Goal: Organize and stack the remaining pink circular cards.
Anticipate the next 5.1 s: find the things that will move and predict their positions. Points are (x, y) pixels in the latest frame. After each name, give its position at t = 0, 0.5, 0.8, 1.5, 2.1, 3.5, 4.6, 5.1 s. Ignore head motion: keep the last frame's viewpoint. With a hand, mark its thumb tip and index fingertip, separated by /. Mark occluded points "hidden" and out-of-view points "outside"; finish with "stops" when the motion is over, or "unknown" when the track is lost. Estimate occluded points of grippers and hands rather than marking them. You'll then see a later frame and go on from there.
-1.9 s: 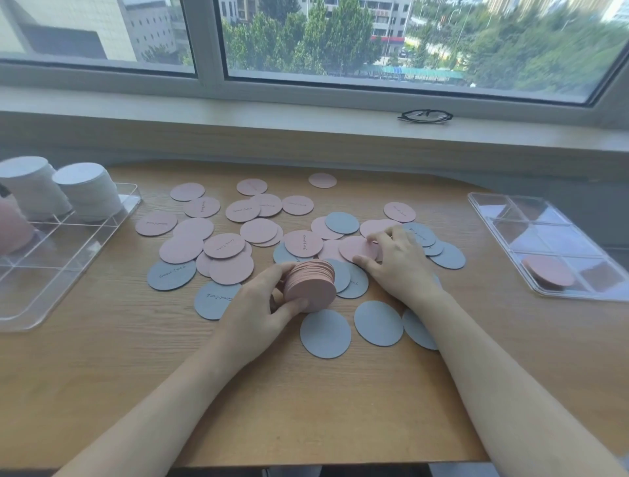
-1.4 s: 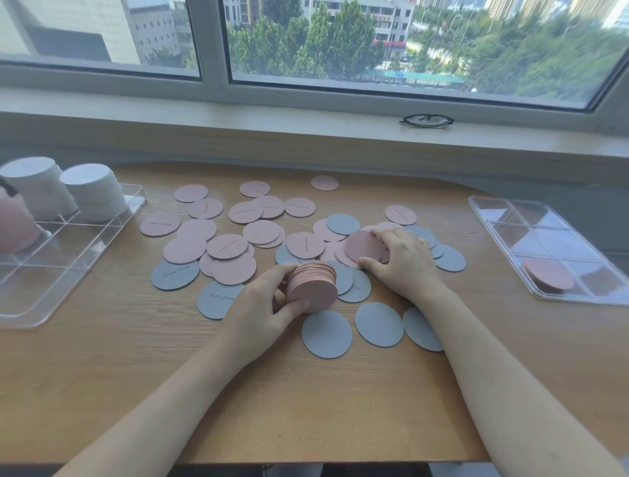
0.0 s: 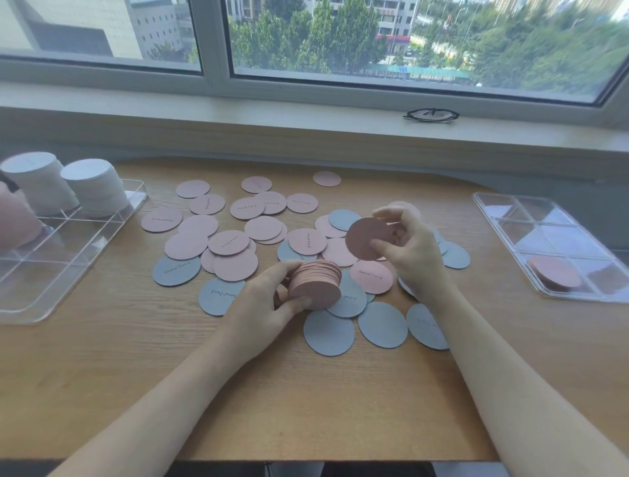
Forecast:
pink round card: (372, 276) (372, 276) (372, 276) (368, 260) hidden hidden hidden hidden
pink round card: (340, 252) (340, 252) (340, 252) (340, 252) (340, 252) (340, 252) (347, 250) (374, 248)
right hand: (373, 245)/(375, 216) (314, 271)/(305, 241) (358, 270)/(357, 252) (368, 256)/(381, 244) (335, 261)/(322, 264) (365, 256)/(367, 242) (356, 252)/(351, 250) (369, 251)/(372, 248)

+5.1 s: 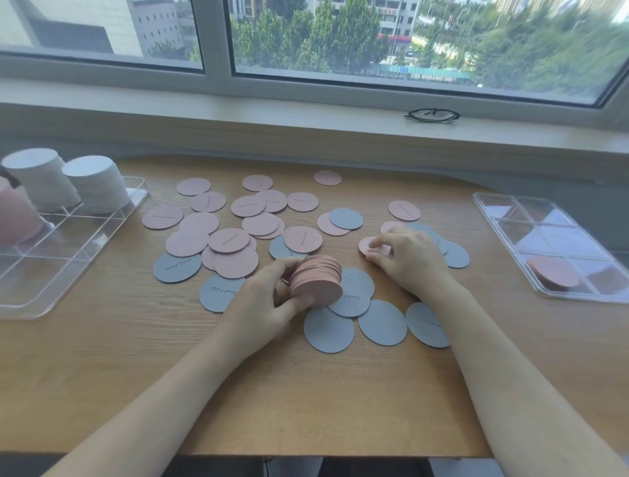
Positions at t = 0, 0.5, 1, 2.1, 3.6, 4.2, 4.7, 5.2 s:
pink round card: (374, 247) (317, 259) hidden hidden hidden hidden hidden hidden
pink round card: (404, 210) (404, 210) (404, 210) (404, 210) (358, 239) hidden hidden hidden
left hand: (312, 297)/(310, 263) (310, 297)/(307, 255) (314, 296)/(312, 264) (308, 293)/(304, 252) (315, 296)/(307, 258) (309, 296)/(303, 255) (313, 299)/(299, 263) (310, 296)/(289, 241)
right hand: (369, 250)/(372, 247) (341, 254)/(328, 255) (387, 243)/(391, 234) (320, 273)/(311, 243) (375, 221)/(370, 235) (323, 256)/(307, 249) (305, 252)/(298, 239) (323, 241)/(316, 253)

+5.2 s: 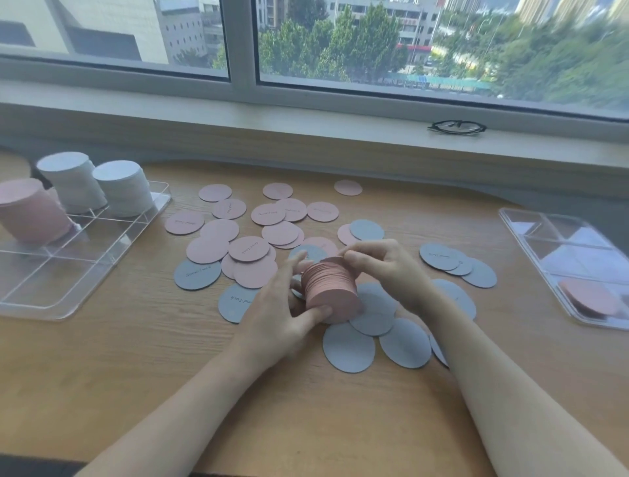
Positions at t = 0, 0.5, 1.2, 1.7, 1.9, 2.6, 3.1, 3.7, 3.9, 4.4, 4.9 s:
stack of pink cards: (331, 290) (331, 291) (331, 291) (329, 291) (327, 289) (328, 290) (328, 290) (323, 284) (323, 282) (337, 278) (336, 278)
pink round card: (350, 235) (350, 235) (354, 238) (336, 260) hidden hidden hidden hidden hidden hidden hidden
pink round card: (320, 247) (320, 247) (320, 247) (320, 247) (320, 247) (332, 250) (348, 245) hidden hidden hidden hidden
blue round card: (367, 230) (363, 226) (381, 240) (399, 253) stops
blue round card: (308, 256) (308, 256) (308, 256) (308, 256) (308, 256) (308, 256) (322, 243) (327, 247) stops
left hand: (330, 311)/(310, 253) (330, 309)/(319, 264) (328, 309)/(321, 265) (326, 307)/(312, 252) (326, 307)/(318, 258) (330, 310)/(319, 268) (327, 311)/(319, 269) (321, 298)/(305, 248) (317, 299)/(301, 248) (290, 276)/(274, 242) (265, 264)/(261, 246)
right hand: (345, 255)/(337, 266) (346, 247)/(348, 233) (354, 243)/(364, 243) (351, 247)/(343, 255) (337, 257)/(342, 278) (330, 260)/(326, 243) (362, 234)/(356, 232) (322, 284)/(316, 255) (313, 307)/(320, 242) (327, 297)/(335, 249) (325, 296)/(333, 250)

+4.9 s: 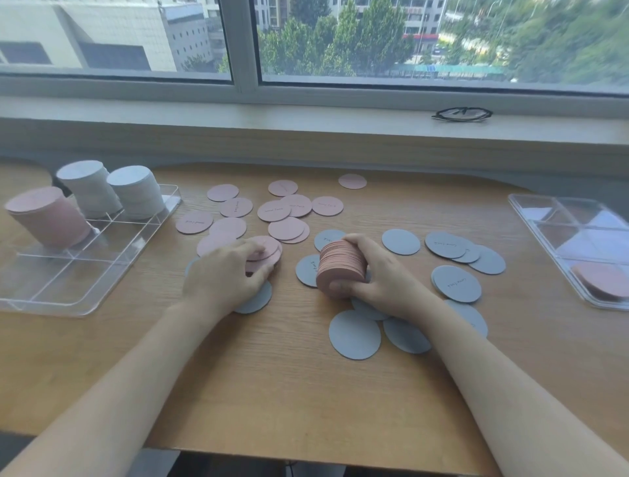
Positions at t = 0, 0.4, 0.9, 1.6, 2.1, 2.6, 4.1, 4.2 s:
stack of pink cards: (341, 269) (333, 273) (327, 276) (329, 275) (326, 276) (323, 274) (316, 276) (316, 276)
pink round card: (259, 248) (276, 242) hidden hidden hidden hidden hidden hidden
pink round card: (263, 261) (263, 261) (263, 261) (259, 258) (310, 253) hidden hidden hidden
pink round card: (214, 245) (214, 245) (214, 245) (214, 245) (214, 245) (214, 245) (236, 245) (240, 238)
left hand: (271, 258)/(267, 241) (255, 226)/(260, 231) (303, 253)/(314, 256) (258, 260)/(264, 226) (293, 245)/(303, 244) (328, 281)/(302, 231) (240, 246)/(235, 229) (243, 234)/(238, 226)
right hand: (331, 287)/(337, 242) (327, 297)/(327, 241) (316, 298)/(324, 230) (319, 299)/(325, 242) (318, 298)/(324, 234) (317, 302)/(335, 227) (312, 300)/(317, 243) (311, 300)/(318, 243)

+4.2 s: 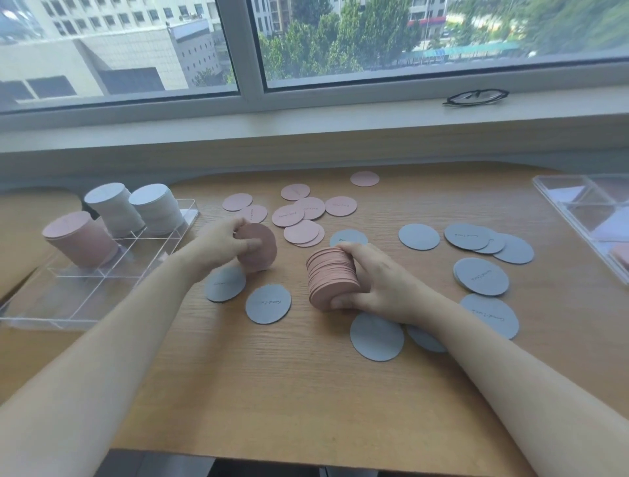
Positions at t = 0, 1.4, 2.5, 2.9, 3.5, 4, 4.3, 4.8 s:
pink round card: (214, 234) (214, 234) (215, 233) (239, 224) hidden hidden hidden hidden
pink round card: (252, 214) (252, 214) (252, 214) (252, 214) (265, 208) (258, 228) (265, 238) hidden
left hand: (259, 242)/(254, 235) (306, 231)/(300, 235) (227, 242)/(208, 225) (249, 229)/(233, 214) (273, 212)/(266, 200) (270, 235)/(257, 222) (258, 230)/(261, 228) (331, 248)/(334, 226)

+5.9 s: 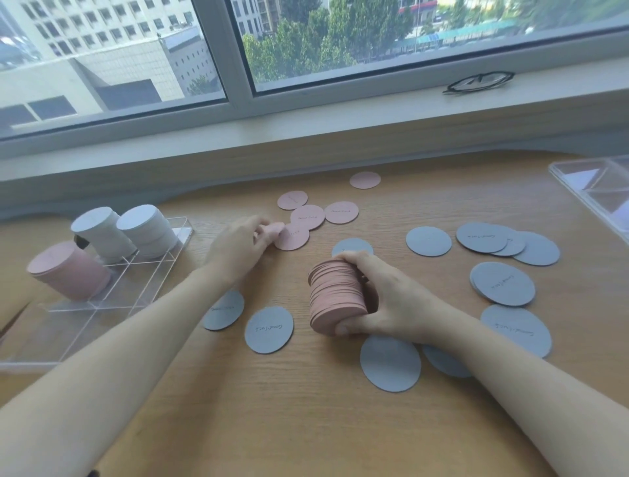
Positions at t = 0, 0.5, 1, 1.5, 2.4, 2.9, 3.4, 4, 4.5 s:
pink round card: (293, 237) (293, 230) (320, 275) hidden hidden hidden hidden hidden hidden
pink round card: (308, 217) (308, 217) (308, 217) (308, 218) (311, 264) hidden hidden hidden hidden
pink round card: (292, 200) (292, 200) (292, 200) (292, 200) (292, 200) (292, 200) (293, 200) (292, 223) (323, 255)
left hand: (276, 228)/(270, 225) (290, 230)/(285, 231) (306, 264)/(323, 269) (304, 217)/(284, 214) (297, 255)/(314, 245) (320, 245)/(343, 246) (294, 205)/(286, 192) (291, 219)/(287, 228) (319, 241)/(326, 259)
right hand: (336, 334)/(332, 257) (336, 332)/(333, 256) (333, 329)/(337, 241) (336, 331)/(333, 253) (335, 328)/(337, 242) (335, 329)/(337, 245) (335, 330)/(335, 253) (334, 328)/(333, 251) (337, 329)/(338, 243)

